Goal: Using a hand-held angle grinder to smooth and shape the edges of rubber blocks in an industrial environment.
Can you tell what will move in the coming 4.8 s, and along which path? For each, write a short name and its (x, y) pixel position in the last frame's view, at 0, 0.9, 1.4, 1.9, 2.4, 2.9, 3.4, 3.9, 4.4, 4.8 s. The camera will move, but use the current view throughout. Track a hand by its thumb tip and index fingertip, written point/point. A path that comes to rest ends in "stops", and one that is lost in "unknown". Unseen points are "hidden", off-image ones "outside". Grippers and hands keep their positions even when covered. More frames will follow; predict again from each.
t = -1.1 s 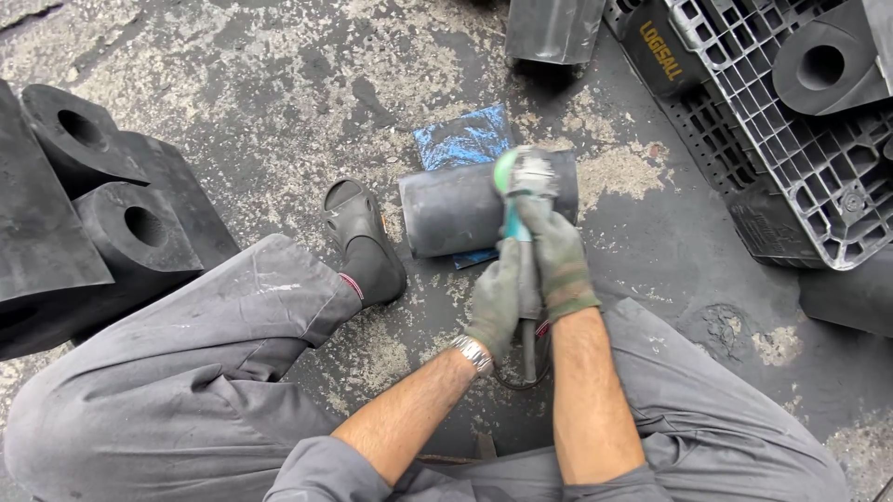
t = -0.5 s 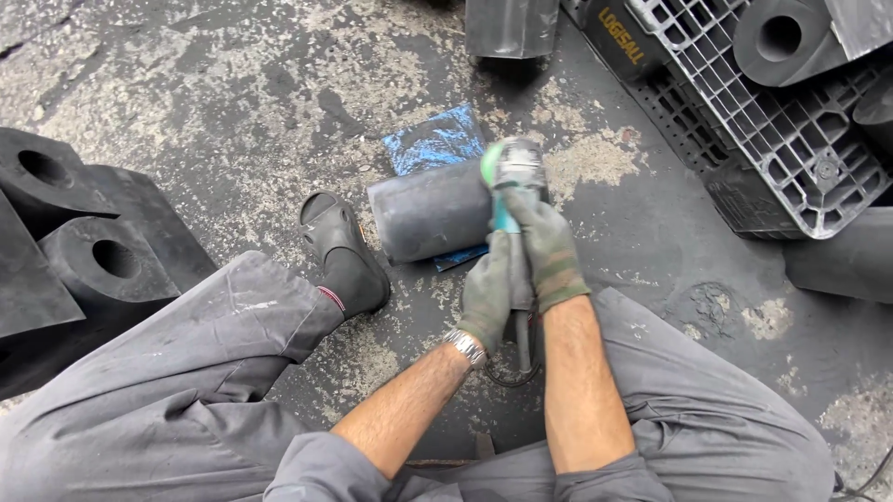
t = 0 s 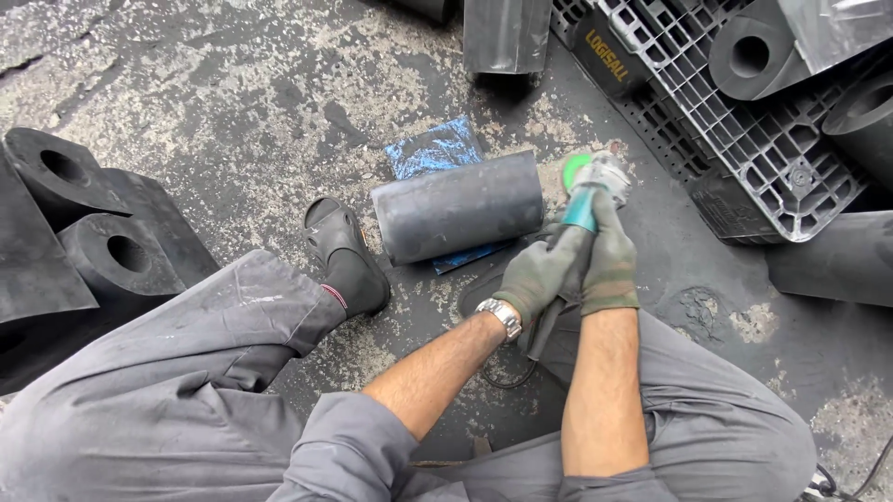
teal angle grinder: (582, 216) (683, 358) (753, 234) (799, 206) (758, 213) (765, 213) (790, 196) (790, 196) (790, 196) hidden
dark grey D-shaped rubber block: (458, 208) (458, 208) (458, 208) (458, 208) (458, 208) (458, 208) (446, 204) (433, 201) (409, 242) (399, 292)
left hand: (574, 246)/(560, 248) (625, 457)/(614, 368) (664, 269)/(693, 319) (374, 240)/(390, 248) (345, 239)/(346, 249) (355, 246)/(347, 246) (378, 230)/(369, 228) (344, 212)/(362, 211) (309, 216)/(337, 200) (223, 241)/(267, 224)
right hand: (601, 191)/(571, 200) (702, 315)/(641, 300) (767, 244)/(704, 225) (755, 230)/(786, 224) (727, 245)/(769, 220) (736, 243)/(793, 225) (533, 225)/(526, 191) (502, 203)/(507, 196) (372, 336)/(405, 272) (520, 290)/(540, 234)

